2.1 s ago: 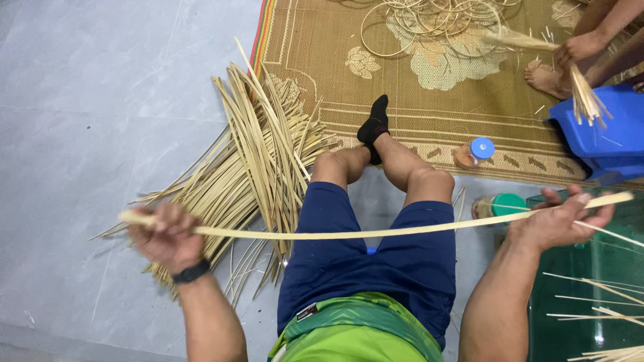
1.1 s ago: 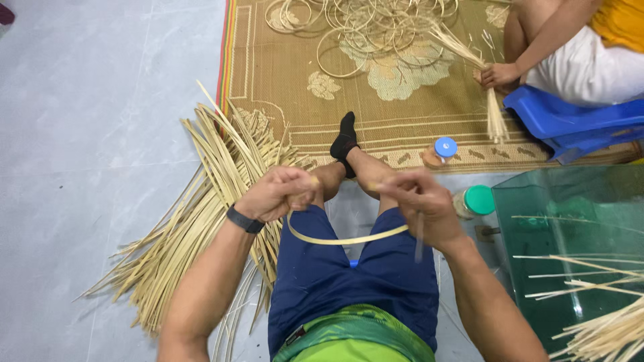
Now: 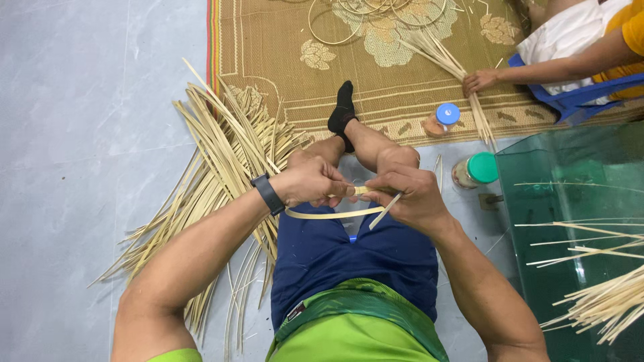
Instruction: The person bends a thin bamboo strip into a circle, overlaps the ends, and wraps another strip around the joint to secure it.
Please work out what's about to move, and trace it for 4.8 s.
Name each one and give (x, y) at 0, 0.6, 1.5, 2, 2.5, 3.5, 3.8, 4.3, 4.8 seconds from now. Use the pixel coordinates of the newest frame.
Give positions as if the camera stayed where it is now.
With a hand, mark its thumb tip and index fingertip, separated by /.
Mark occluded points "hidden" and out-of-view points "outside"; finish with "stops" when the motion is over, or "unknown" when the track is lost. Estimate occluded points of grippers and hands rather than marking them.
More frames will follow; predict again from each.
flat bamboo hoop strip: (337, 215) (347, 236) (340, 157) (346, 164) (348, 173) (343, 165) (339, 163) (406, 222) (319, 140)
thin pale binding strip: (392, 203) (422, 173) (378, 199) (377, 214) (366, 218) (337, 200) (283, 170) (354, 163) (275, 197)
left hand: (353, 191)/(350, 199) (333, 185)/(341, 195) (314, 192)/(326, 195) (321, 199)/(331, 202) (325, 206)/(334, 205) (344, 213)/(343, 223) (338, 212)/(340, 212) (364, 250)/(369, 256) (330, 213)/(340, 207)
right hand: (366, 196)/(369, 182) (376, 184)/(390, 177) (346, 197)/(344, 195) (340, 207)/(338, 204) (339, 210)/(338, 207) (351, 203)/(353, 192) (325, 213)/(327, 211) (338, 187)/(335, 203) (330, 214)/(331, 210)

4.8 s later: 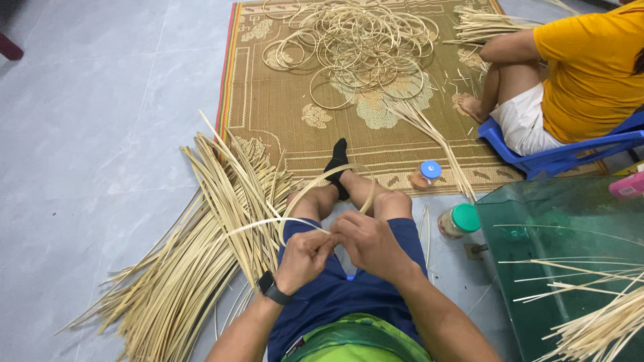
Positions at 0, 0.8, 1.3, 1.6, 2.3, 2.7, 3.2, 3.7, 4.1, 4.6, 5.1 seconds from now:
flat bamboo hoop strip: (327, 175) (333, 173) (397, 232) (345, 185) (355, 182) (369, 290) (273, 283) (324, 277) (364, 197) (376, 235) (390, 228)
thin pale binding strip: (287, 219) (287, 188) (374, 221) (294, 186) (299, 229) (265, 231) (302, 229) (268, 211) (354, 234) (337, 237) (343, 199)
left hand: (331, 242)/(340, 237) (323, 237)/(329, 230) (352, 269)/(356, 276) (326, 237)/(332, 232) (302, 243)/(297, 230) (304, 247)/(308, 244) (315, 236)/(320, 243) (307, 222)/(308, 231) (318, 206)/(324, 198) (335, 212)/(338, 204) (344, 221)/(337, 223)
right hand: (335, 238)/(336, 233) (336, 244)/(337, 234) (354, 231)/(349, 230) (339, 233)/(335, 233) (302, 234)/(294, 234) (306, 256)/(305, 250) (325, 237)/(328, 235) (336, 234)/(331, 222) (366, 211)/(353, 221) (331, 263)/(344, 279) (352, 190)/(351, 192)

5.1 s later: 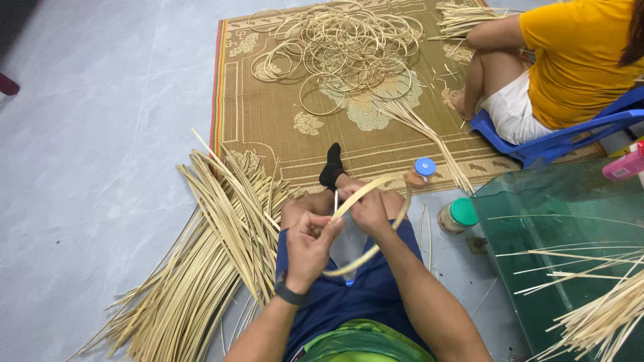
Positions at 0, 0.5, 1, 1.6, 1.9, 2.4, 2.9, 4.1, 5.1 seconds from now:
flat bamboo hoop strip: (382, 226) (367, 257) (359, 274) (356, 280) (335, 216) (341, 202) (338, 180) hidden hidden
thin pale binding strip: (336, 201) (355, 162) (352, 254) (333, 234) (407, 180) (422, 168) (421, 169) (404, 209) (403, 230)
left hand: (336, 223)/(330, 225) (329, 230)/(330, 231) (323, 213)/(325, 225) (325, 195)/(337, 204) (267, 180)/(284, 190) (278, 160)/(283, 175) (264, 180)/(278, 194) (255, 261)/(253, 267) (266, 240)/(247, 236)
right hand: (344, 191)/(343, 193) (362, 169)/(359, 174) (342, 223)/(345, 205) (329, 230)/(338, 224) (392, 164)/(375, 177) (403, 162)/(381, 168) (409, 156)/(393, 168) (394, 205)/(398, 202) (402, 230)/(405, 225)

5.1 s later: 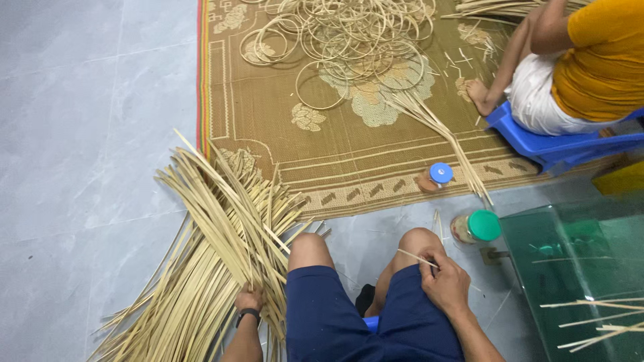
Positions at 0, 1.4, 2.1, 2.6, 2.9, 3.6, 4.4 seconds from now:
thin pale binding strip: (423, 260) (502, 222) (499, 268) (449, 304) (384, 312) (412, 304) (416, 317)
flat bamboo hoop strip: (226, 241) (306, 357) (373, 342) (368, 341) (354, 332) (360, 318) (370, 305)
left hand: (266, 270)/(244, 265) outside (248, 290)/(261, 304) (303, 257)/(299, 273) (353, 263)/(352, 270) (374, 285)/(369, 288) (373, 297)/(371, 302)
right hand: (421, 260)/(424, 254) (491, 213)/(462, 208) (461, 245)/(465, 233) (428, 276)/(419, 264) (395, 288)/(371, 289) (396, 289)/(398, 276) (393, 303)/(398, 292)

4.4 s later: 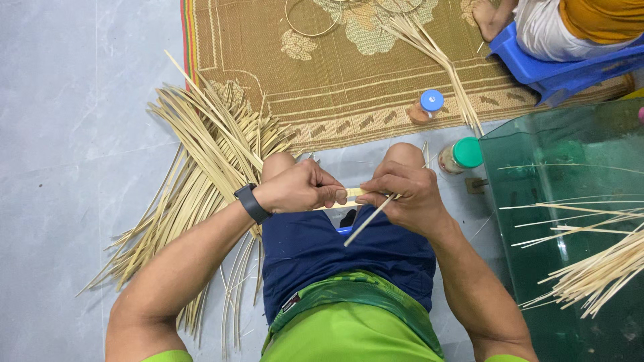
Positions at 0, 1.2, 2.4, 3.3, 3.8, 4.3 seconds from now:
thin pale binding strip: (380, 209) (379, 162) (368, 172) (360, 195) (323, 178) (352, 181)
flat bamboo hoop strip: (340, 201) (366, 114) (330, 137) (380, 166) (364, 164) (371, 147)
left hand: (345, 196)/(344, 203) (336, 163)/(346, 158) (357, 193)/(351, 196) (338, 182)/(342, 186) (336, 194)/(343, 196) (317, 173)/(327, 177)
right hand: (361, 197)/(365, 186) (397, 151)/(403, 157) (347, 180)/(350, 169) (360, 206)/(361, 210) (344, 179)/(335, 169) (358, 194)/(352, 194)

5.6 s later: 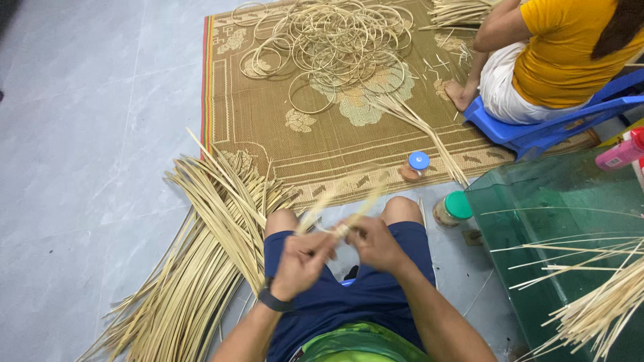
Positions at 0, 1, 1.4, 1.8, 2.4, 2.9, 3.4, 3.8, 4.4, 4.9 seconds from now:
thin pale binding strip: (337, 231) (327, 230) (332, 238) (342, 254) (334, 230) (337, 229) (344, 236) (340, 238) (324, 220) (340, 214)
flat bamboo hoop strip: (347, 201) (382, 190) (365, 300) (353, 294) (357, 291) (325, 278) (306, 277) (305, 282) (324, 272) (365, 244)
left hand: (335, 242)/(342, 242) (324, 235)/(324, 227) (334, 241)/(334, 232) (324, 234)/(322, 236) (331, 231)/(333, 229) (333, 230)/(338, 232) (336, 234)/(341, 238) (337, 232)/(339, 241) (318, 216)/(318, 222) (336, 221)/(339, 211)
right hand: (342, 222)/(332, 226) (325, 232)/(323, 232) (335, 218)/(339, 218) (340, 246)/(331, 234) (337, 236)/(338, 230) (353, 240)/(341, 236) (349, 229)/(351, 232) (344, 238)/(347, 239) (367, 227)/(366, 223) (347, 213)/(342, 229)

